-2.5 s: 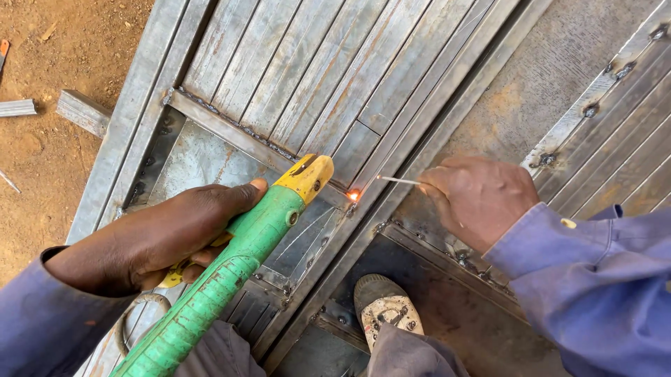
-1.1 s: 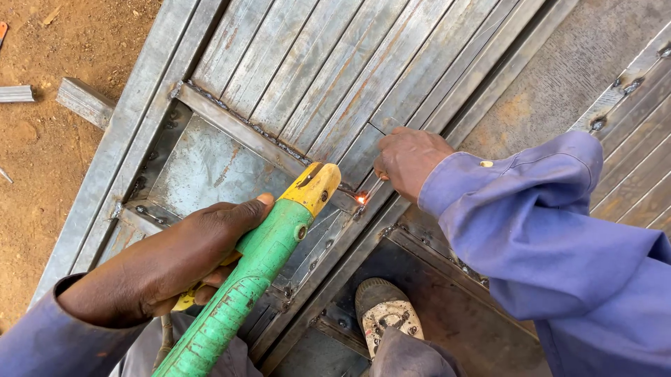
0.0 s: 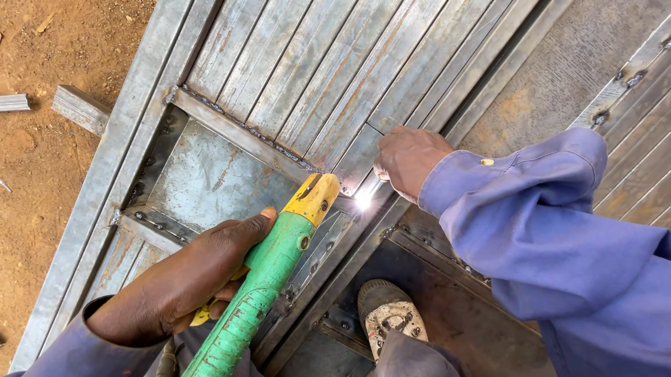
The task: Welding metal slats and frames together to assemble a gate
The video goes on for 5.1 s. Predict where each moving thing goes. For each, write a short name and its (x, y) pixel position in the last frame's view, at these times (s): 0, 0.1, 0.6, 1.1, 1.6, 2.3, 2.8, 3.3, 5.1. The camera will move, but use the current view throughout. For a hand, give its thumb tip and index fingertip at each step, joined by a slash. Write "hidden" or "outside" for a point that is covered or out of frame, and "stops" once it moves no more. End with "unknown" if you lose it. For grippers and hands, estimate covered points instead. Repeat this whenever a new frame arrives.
green and yellow electrode holder: (270, 268) (270, 267) (259, 261) (272, 266) (267, 265) (280, 266) (279, 266) (288, 267) outside
thin metal filler rod: (377, 183) (379, 182) (378, 188) (387, 183) (392, 150) (420, 205) (426, 213) (429, 216) outside
left hand: (275, 209)/(260, 269) (276, 208)/(263, 267) (260, 204)/(258, 264) (274, 208)/(260, 265) (270, 210)/(264, 265) (286, 209)/(273, 271) (283, 210)/(279, 266) (291, 211)/(277, 268) outside
right hand: (387, 164)/(388, 173) (389, 161)/(391, 168) (411, 181)/(405, 191) (411, 189)/(401, 188) (409, 161)/(416, 178) (433, 222)/(424, 238) (438, 231)/(423, 241) (444, 237)/(427, 247) outside

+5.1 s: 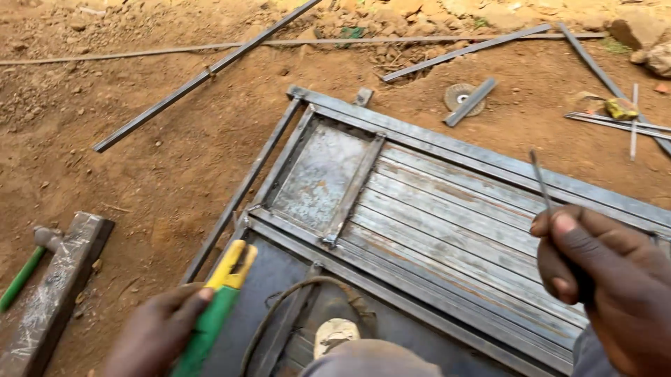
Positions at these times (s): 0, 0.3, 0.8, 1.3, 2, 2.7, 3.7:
green and yellow electrode holder: (215, 312) (248, 281) (322, 309) (335, 299) (338, 304) (338, 304) (337, 298)
thin metal filler rod: (543, 188) (436, 248) (405, 241) (418, 243) (431, 249) stops
left hand: (194, 281)/(206, 281) (240, 256)/(248, 260) (309, 297)/(315, 303) (328, 291)/(325, 290) (331, 287)/(331, 294) (328, 289)/(328, 294) (330, 279)/(329, 286)
right hand: (593, 216)/(551, 226) (445, 265)/(432, 280) (412, 254)/(398, 273) (426, 259)/(409, 276) (442, 270)/(422, 289) stops

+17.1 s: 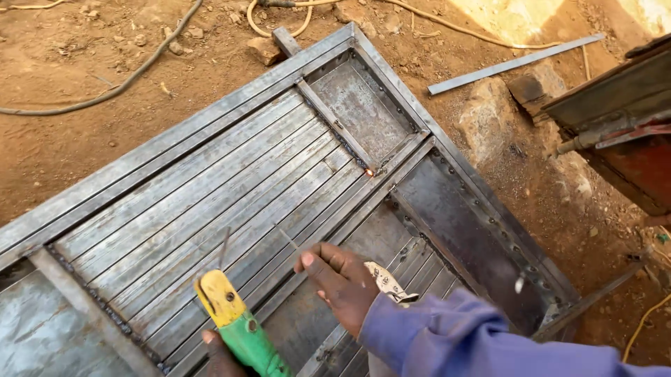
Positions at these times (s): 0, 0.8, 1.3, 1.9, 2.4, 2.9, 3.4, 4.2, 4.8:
green and yellow electrode holder: (243, 330) (352, 231) (362, 227) (364, 228) (360, 231) (363, 228) stops
thin metal filler rod: (288, 239) (380, 190) (382, 192) (379, 192) (383, 194) (377, 187) (373, 184) stops
left hand: (203, 323)/(239, 328) (331, 215)/(339, 236) (343, 211)/(347, 233) (347, 212)/(349, 228) (341, 214)/(346, 233) (345, 213)/(348, 229) stops
right hand: (301, 261)/(295, 279) (386, 201)/(382, 209) (389, 199)/(384, 208) (387, 200)/(383, 210) (389, 201)/(386, 209) (385, 194)/(380, 204) (380, 192)/(376, 200) stops

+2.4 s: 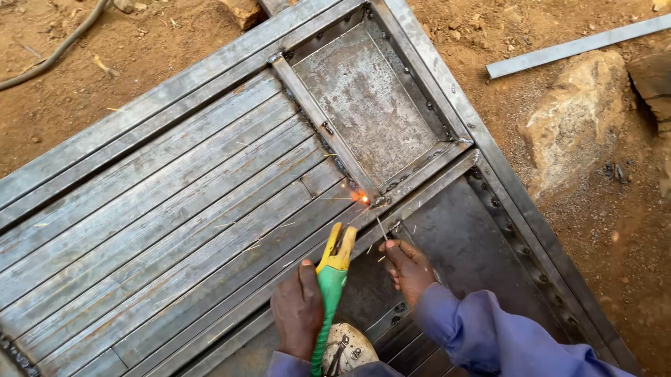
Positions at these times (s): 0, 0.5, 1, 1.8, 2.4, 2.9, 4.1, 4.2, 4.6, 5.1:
green and yellow electrode holder: (331, 287) (338, 283) (333, 280) (338, 280) (334, 278) (337, 279) (299, 272) stops
thin metal filler rod: (382, 228) (376, 216) (373, 209) (373, 213) (372, 208) (372, 212) (318, 195) (316, 190) stops
left hand: (307, 262)/(314, 284) (314, 260)/(319, 278) (309, 259)/(316, 285) (312, 256)/(319, 275) (309, 256)/(318, 277) (312, 257)/(315, 283) (265, 255)/(281, 274) (261, 258)/(276, 280) (262, 256)/(280, 277) (263, 252)/(275, 278)
right hand: (389, 242)/(382, 252) (385, 229)/(378, 239) (381, 222)/(375, 231) (378, 223)/(372, 229) (378, 220)/(373, 227) (378, 219)/(374, 227) (327, 206)/(321, 211) (325, 201)/(321, 210) (320, 195)/(318, 204) (320, 195)/(316, 202)

